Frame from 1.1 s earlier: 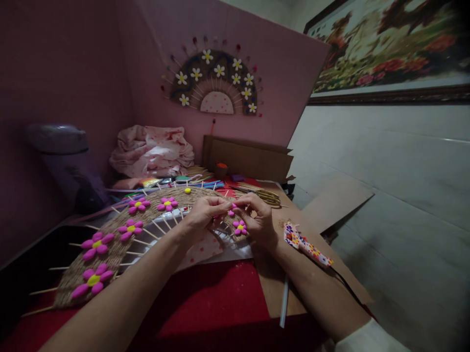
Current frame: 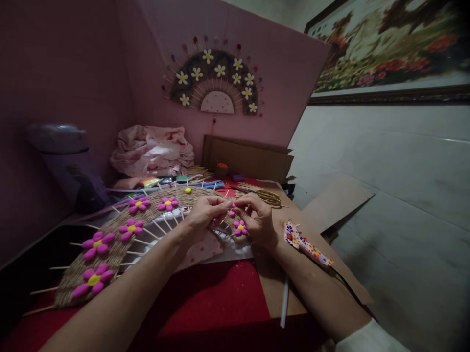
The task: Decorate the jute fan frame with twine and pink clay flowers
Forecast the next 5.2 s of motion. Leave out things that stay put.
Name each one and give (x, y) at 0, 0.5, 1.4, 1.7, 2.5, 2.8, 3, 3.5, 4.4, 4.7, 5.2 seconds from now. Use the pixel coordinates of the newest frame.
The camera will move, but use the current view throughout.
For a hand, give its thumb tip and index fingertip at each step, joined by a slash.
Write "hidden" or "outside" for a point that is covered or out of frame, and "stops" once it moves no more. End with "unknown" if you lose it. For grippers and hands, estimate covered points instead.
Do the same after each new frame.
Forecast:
small pink clay petal: (233, 204) (232, 204) (216, 204) stops
left hand: (236, 202)/(228, 213) (225, 190)/(222, 196) (203, 196)/(205, 198) (202, 194)/(204, 198) (202, 195)/(204, 199) (204, 196)/(204, 200) (204, 196)/(204, 200) (203, 196)/(204, 199) (210, 199)/(209, 201) stops
right hand: (235, 209)/(235, 207) (235, 208)/(234, 207) (216, 204)/(220, 205) (215, 206)/(218, 207) (215, 207)/(219, 207) (213, 207)/(216, 207) (214, 206)/(219, 206) (213, 203)/(219, 205) (216, 196)/(217, 189) (214, 206)/(213, 195) (214, 206)/(210, 197)

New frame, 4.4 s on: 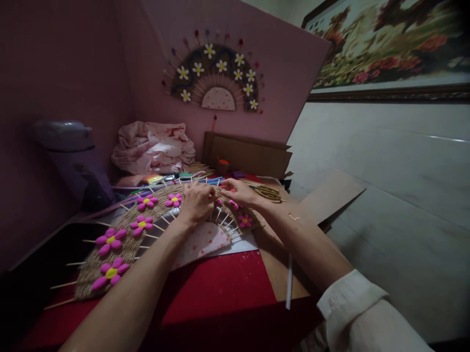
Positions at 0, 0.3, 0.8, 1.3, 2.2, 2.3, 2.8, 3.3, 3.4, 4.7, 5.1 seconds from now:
pink clay piece: hidden hidden hidden hidden hidden hidden (202, 182) (223, 186) (223, 187) (228, 194) (230, 193)
left hand: (215, 195)/(214, 197) (214, 197)/(214, 198) (215, 196)/(214, 198) (214, 192)/(213, 197) (211, 196)/(214, 199) (210, 195)/(214, 197) (204, 184)/(207, 176) (226, 185)/(224, 179) (228, 189)/(224, 181) (230, 192)/(224, 190) (230, 190)/(227, 187)
right hand: (220, 192)/(220, 185) (218, 201)/(218, 191) (219, 201)/(214, 193) (220, 196)/(216, 195) (217, 199)/(215, 194) (217, 199)/(215, 194) (221, 189)/(223, 182) (227, 190)/(225, 186) (226, 192)/(225, 187) (229, 196)/(229, 196) (229, 194)/(228, 194)

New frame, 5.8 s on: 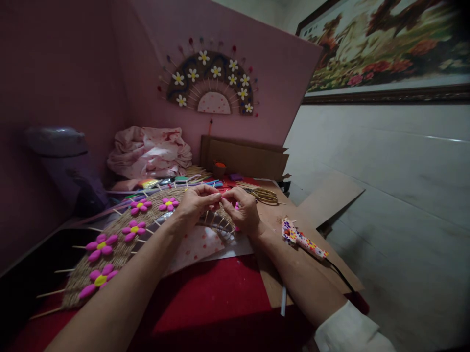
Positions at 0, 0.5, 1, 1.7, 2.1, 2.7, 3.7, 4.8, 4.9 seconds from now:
left hand: (223, 195)/(219, 195) (217, 191)/(218, 193) (225, 191)/(221, 200) (225, 192)/(218, 204) (223, 190)/(220, 202) (223, 191)/(218, 202) (218, 185)/(212, 196) (226, 195)/(221, 205) (226, 195)/(220, 206)
right hand: (222, 199)/(222, 202) (227, 192)/(224, 191) (225, 195)/(223, 195) (221, 199)/(221, 196) (222, 198)/(222, 197) (222, 199)/(222, 197) (223, 197)/(223, 199) (223, 197)/(221, 193) (223, 198)/(221, 193)

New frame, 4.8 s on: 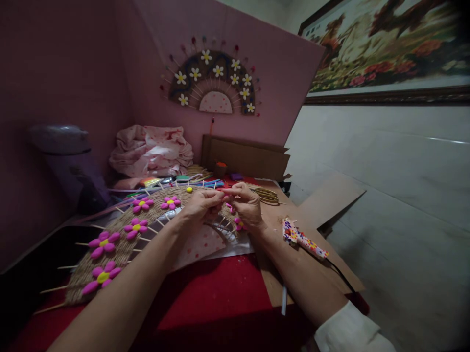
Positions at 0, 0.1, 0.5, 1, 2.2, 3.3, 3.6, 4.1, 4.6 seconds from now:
left hand: (228, 194)/(223, 204) (228, 194)/(222, 205) (226, 188)/(220, 203) (228, 191)/(220, 203) (227, 192)/(221, 202) (224, 190)/(219, 194) (226, 190)/(219, 195) (223, 188)/(217, 192) (224, 194)/(223, 194)
right hand: (225, 196)/(223, 192) (225, 197)/(223, 192) (227, 193)/(226, 194) (224, 196)/(224, 194) (225, 197)/(223, 192) (224, 197)/(222, 193) (222, 197)/(222, 197) (232, 189)/(231, 192) (226, 193)/(228, 194)

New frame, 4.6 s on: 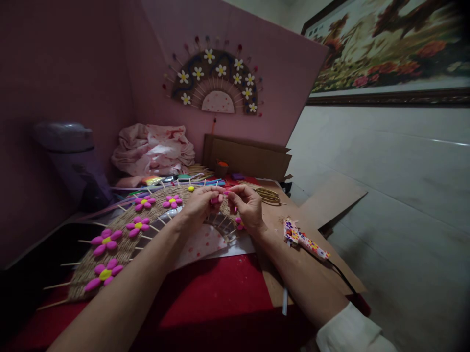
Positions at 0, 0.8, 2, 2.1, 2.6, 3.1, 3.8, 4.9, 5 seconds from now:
left hand: (226, 193)/(225, 193) (228, 186)/(223, 202) stops

